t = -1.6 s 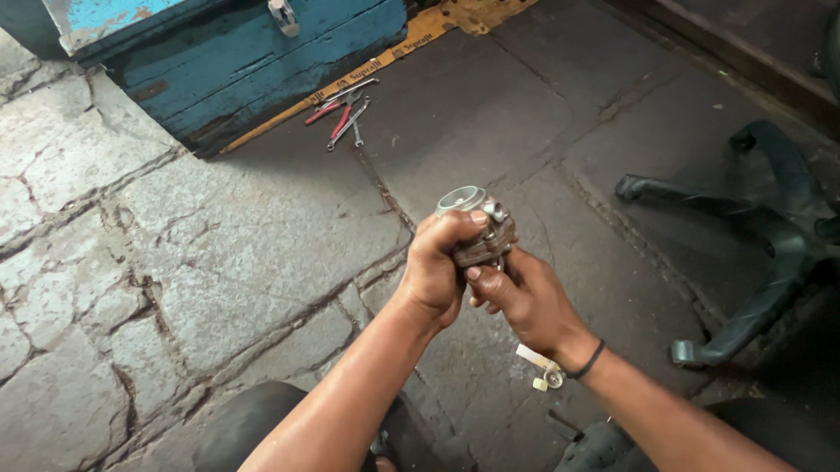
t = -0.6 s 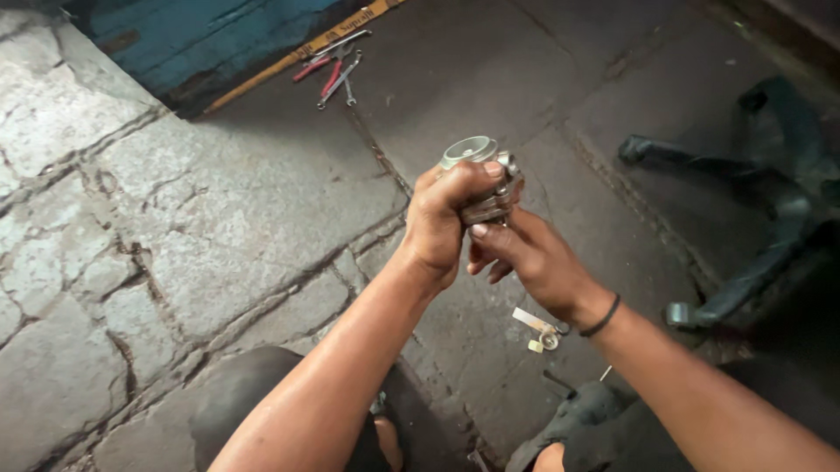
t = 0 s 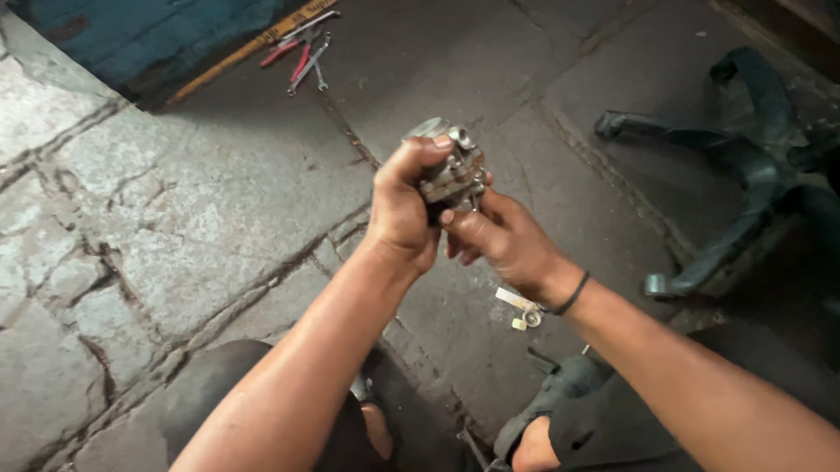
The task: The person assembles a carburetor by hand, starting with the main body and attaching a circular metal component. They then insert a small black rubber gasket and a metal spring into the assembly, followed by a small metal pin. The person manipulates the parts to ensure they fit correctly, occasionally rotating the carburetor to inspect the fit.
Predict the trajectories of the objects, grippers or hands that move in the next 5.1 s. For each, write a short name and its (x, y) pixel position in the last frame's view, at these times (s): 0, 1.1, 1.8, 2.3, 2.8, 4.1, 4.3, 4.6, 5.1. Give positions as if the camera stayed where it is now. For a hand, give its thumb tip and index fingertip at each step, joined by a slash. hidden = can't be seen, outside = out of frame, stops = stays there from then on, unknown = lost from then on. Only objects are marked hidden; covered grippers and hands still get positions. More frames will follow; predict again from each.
left hand: (432, 143)/(470, 159) (451, 153)/(477, 175) (455, 150)/(478, 168) (450, 146)/(476, 169) (448, 145)/(480, 162) (445, 122)/(453, 132) (439, 124)/(452, 126) (441, 135)/(456, 140) (446, 145)/(460, 150)
right hand: (450, 215)/(444, 223) (449, 224)/(444, 227) (457, 221)/(447, 227) (453, 221)/(444, 222) (457, 220)/(445, 220) (452, 218)/(451, 226) (451, 223)/(452, 225) (452, 228)/(452, 224) (453, 232)/(454, 227)

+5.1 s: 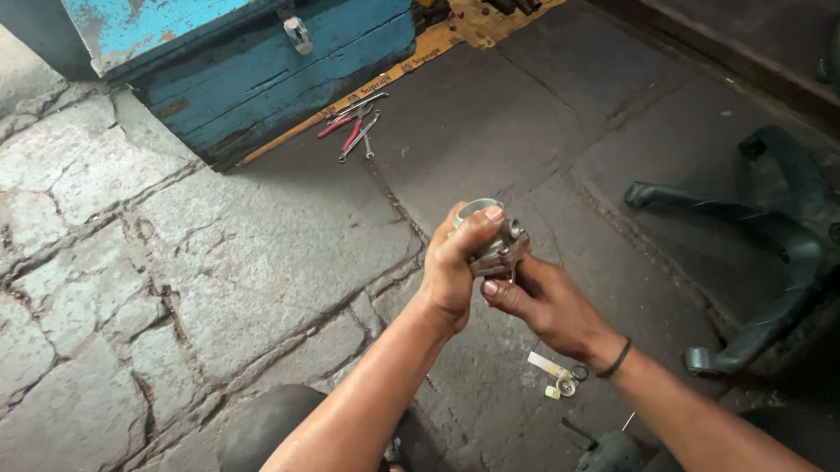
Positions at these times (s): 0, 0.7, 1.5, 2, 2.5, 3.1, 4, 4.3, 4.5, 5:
metal carburetor body: (495, 241) (506, 243) (471, 247) (463, 251) (446, 269) (488, 287) (512, 272) (515, 272) (513, 276) (517, 287)
small cream plastic cylindrical insert: (553, 392) (553, 392) (553, 392) (553, 392) (553, 392) (547, 387) (524, 283) (523, 274) (519, 273) (525, 284)
left hand: (485, 213)/(496, 216) (475, 195)/(486, 220) (469, 206)/(457, 207) (452, 215)/(465, 208) (445, 236)/(445, 235) (494, 309)/(498, 271) (542, 305)/(523, 232) (548, 303)/(518, 234) (546, 304)/(516, 238) (544, 311)/(525, 252)
right hand: (487, 289)/(487, 284) (501, 277)/(552, 231) (544, 244)/(499, 281) (557, 218)/(529, 252) (544, 303)/(557, 308) (551, 388)/(551, 384) (537, 294)/(539, 257) (534, 301)/(540, 253) (538, 302)/(538, 256) (541, 301)/(537, 268)

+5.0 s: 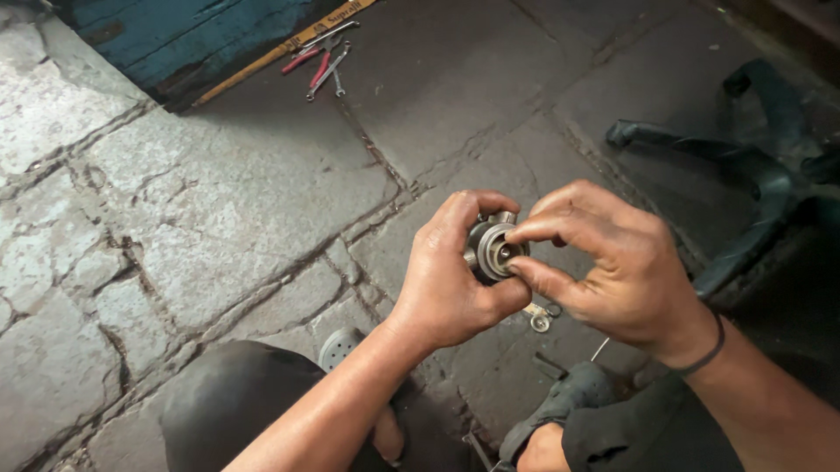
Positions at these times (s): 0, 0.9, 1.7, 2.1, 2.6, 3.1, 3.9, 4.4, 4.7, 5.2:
metal carburetor body: (495, 249) (491, 262) (492, 264) (492, 267) (470, 263) (465, 263) (457, 267) (445, 268) (445, 267) (440, 309)
small cream plastic cylindrical insert: (505, 254) (496, 263) (502, 263) (499, 267) (477, 265) (471, 268) (462, 272) (451, 267) (452, 265) (429, 302)
black rubber ring gasket: (554, 309) (554, 309) (554, 309) (554, 309) (554, 309) (554, 309) hidden hidden hidden (532, 249)
round metal cap: (539, 323) (539, 323) (539, 323) (539, 323) (539, 323) (539, 323) (554, 310) hidden hidden hidden
left hand: (523, 274)/(505, 210) (515, 291)/(504, 229) (515, 291)/(505, 230) (508, 292)/(504, 232) (489, 282)/(480, 226) (485, 285)/(476, 227) (480, 288)/(469, 233) (471, 284)/(453, 237) (468, 282)/(451, 236) (392, 241)/(452, 256)
right hand: (520, 266)/(518, 231) (520, 274)/(512, 244) (512, 266)/(516, 243) (521, 252)/(526, 253) (535, 326)/(540, 318) (557, 305)/(556, 304) (553, 309)/(562, 302) (549, 302)/(566, 299) (553, 298)/(562, 300) (562, 245)/(556, 246)

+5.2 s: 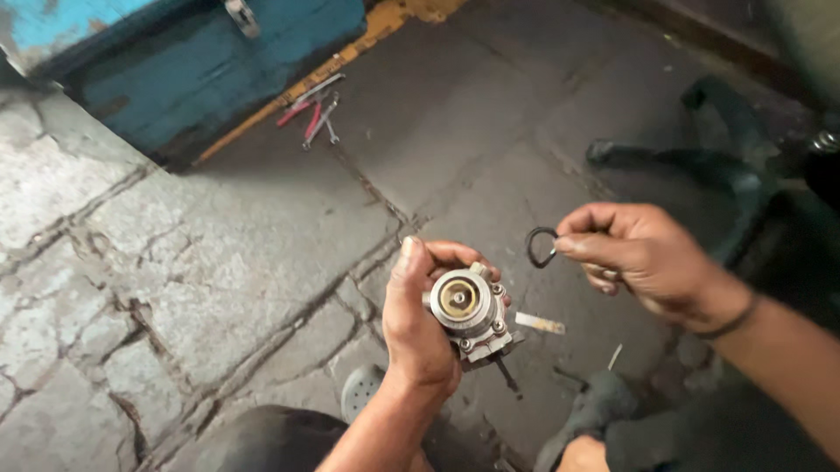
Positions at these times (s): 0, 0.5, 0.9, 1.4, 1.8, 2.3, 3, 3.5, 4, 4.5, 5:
metal carburetor body: (466, 308) (490, 302) (485, 296) (482, 295) (483, 307) (508, 332) (494, 318) (484, 306) (477, 322) (503, 317) (510, 317)
small cream plastic cylindrical insert: (459, 298) (495, 307) (492, 301) (488, 298) (488, 311) (514, 339) (495, 318) (485, 309) (477, 325) (503, 320) (510, 319)
black rubber ring gasket: (541, 246) (497, 306) (494, 301) (487, 295) (488, 309) hidden hidden hidden hidden (535, 252) (529, 258)
round metal cap: hidden hidden hidden (480, 215) (503, 204) (500, 219) (482, 239) (440, 172) (462, 206) (523, 214) (532, 196)
left hand: (416, 250)/(470, 259) (456, 252)/(492, 261) (454, 242)/(490, 258) (452, 240)/(484, 262) (477, 262)/(479, 249) (522, 292)/(520, 266) (490, 266)/(492, 273) (468, 248)/(474, 253) (466, 263)/(473, 266) (496, 262)/(500, 268) (506, 262)/(509, 268)
right hand: (566, 243)/(560, 245) (525, 295)/(525, 304) (520, 293)/(520, 302) (556, 237)/(527, 246) (549, 247)/(537, 246) (533, 269)/(520, 280) (538, 251)/(516, 281) (490, 396)/(504, 392) (495, 288)/(492, 284) (546, 239)/(543, 236) (533, 245)/(540, 242)

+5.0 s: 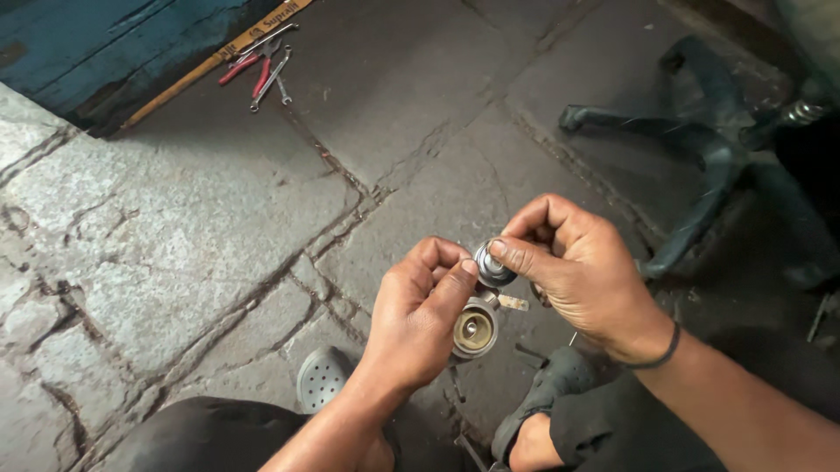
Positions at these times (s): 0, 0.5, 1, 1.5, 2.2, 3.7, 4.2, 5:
metal carburetor body: (472, 328) (462, 323) (464, 323) (465, 323) (474, 336) (466, 331) (465, 329) (460, 340)
black rubber ring gasket: (495, 264) (481, 259) (484, 260) (488, 264) (492, 273) (484, 267) (481, 267) (481, 286)
round metal cap: (492, 264) (481, 260) (484, 261) (487, 264) (488, 273) (480, 268) (481, 268) (481, 289)
left hand: (470, 265)/(473, 271) (470, 265)/(462, 272) (468, 271)/(462, 273) (472, 272)/(469, 277) (485, 283)/(478, 283) (474, 279)/(465, 273) (470, 276)/(463, 277) (466, 283)/(466, 289)
right hand: (500, 246)/(508, 241) (502, 244)/(492, 238) (500, 250)/(489, 244) (513, 248)/(490, 237) (501, 268)/(488, 252) (490, 268)/(480, 268) (496, 261)/(486, 251) (489, 271)/(487, 267)

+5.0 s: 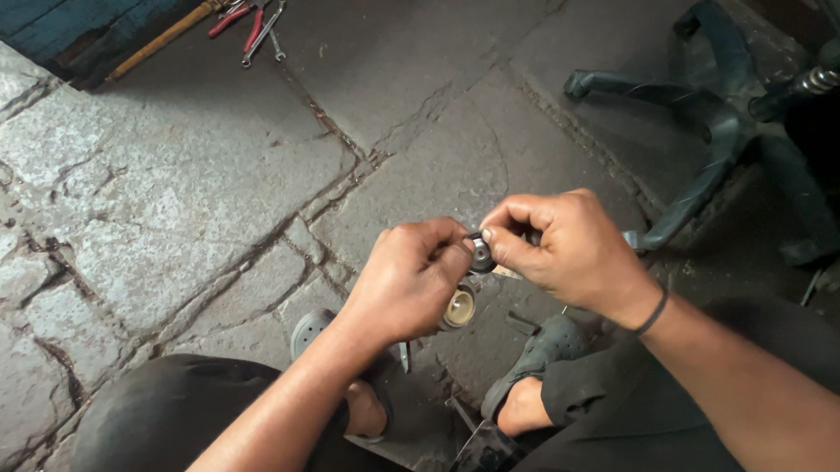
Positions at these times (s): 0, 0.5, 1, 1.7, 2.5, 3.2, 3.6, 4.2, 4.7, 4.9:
metal carburetor body: (457, 305) (452, 298) (451, 296) (451, 287) (455, 300) (454, 300) (452, 301) (449, 301) (452, 312) (456, 317)
small cream plastic cylindrical insert: (458, 307) (452, 299) (452, 297) (451, 288) (456, 301) (455, 302) (453, 302) (450, 302) (454, 313) (456, 318)
black rubber ring gasket: (480, 252) (474, 232) (470, 226) (459, 214) (465, 229) (463, 234) (458, 228) (466, 230) (482, 244) (484, 250)
round metal cap: (480, 254) (473, 233) (470, 227) (459, 214) (463, 229) (462, 234) (457, 229) (466, 230) (482, 244) (483, 250)
left hand: (465, 248)/(465, 254) (458, 239)/(452, 253) (457, 246)/(458, 249) (450, 235)/(447, 241) (458, 248)/(450, 255) (455, 252)/(448, 257) (459, 250)/(451, 259) (457, 249)/(451, 254) (468, 258)/(461, 261) (473, 266)/(463, 264)
right hand: (490, 237)/(487, 233) (494, 233)/(473, 217) (488, 245)/(464, 205) (483, 237)/(477, 200) (475, 246)/(470, 215) (474, 257)/(463, 222) (474, 255)/(459, 229) (481, 245)/(471, 203) (501, 224)/(484, 210) (503, 235)/(485, 222)

